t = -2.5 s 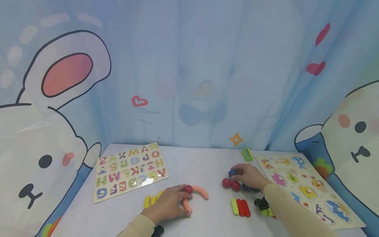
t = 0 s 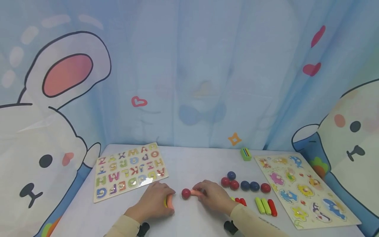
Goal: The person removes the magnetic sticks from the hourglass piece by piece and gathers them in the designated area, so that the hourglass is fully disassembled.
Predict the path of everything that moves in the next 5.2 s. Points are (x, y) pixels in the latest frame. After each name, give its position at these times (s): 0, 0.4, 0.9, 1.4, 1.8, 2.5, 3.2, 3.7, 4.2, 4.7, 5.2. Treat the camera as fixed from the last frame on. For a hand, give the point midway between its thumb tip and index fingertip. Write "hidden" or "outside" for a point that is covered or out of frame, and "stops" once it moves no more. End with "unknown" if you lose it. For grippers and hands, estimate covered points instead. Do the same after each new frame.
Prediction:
red magnetic ball: (186, 194) (185, 198) (191, 207) (195, 208) (196, 207) (197, 207) (240, 171) (244, 172) (239, 175) stops
curved pink magnetic stick: (197, 193) (197, 193) (196, 193) (190, 196) (189, 196) (188, 197) (186, 200) (186, 200) (186, 200) (186, 200) (179, 201)
left hand: (186, 200) (192, 197) (201, 200) (203, 200) (203, 202) (202, 203) (202, 200) (203, 200) (203, 200) (202, 200) (195, 200)
right hand: (206, 192) (206, 190) (212, 189) (209, 198) (204, 205) (205, 205) (245, 170) (250, 170) (247, 174) (247, 173) (254, 170)

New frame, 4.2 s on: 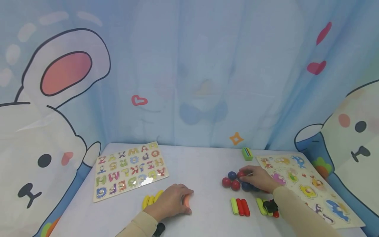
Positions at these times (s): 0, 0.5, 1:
right hand: (248, 174) (249, 173) (255, 171)

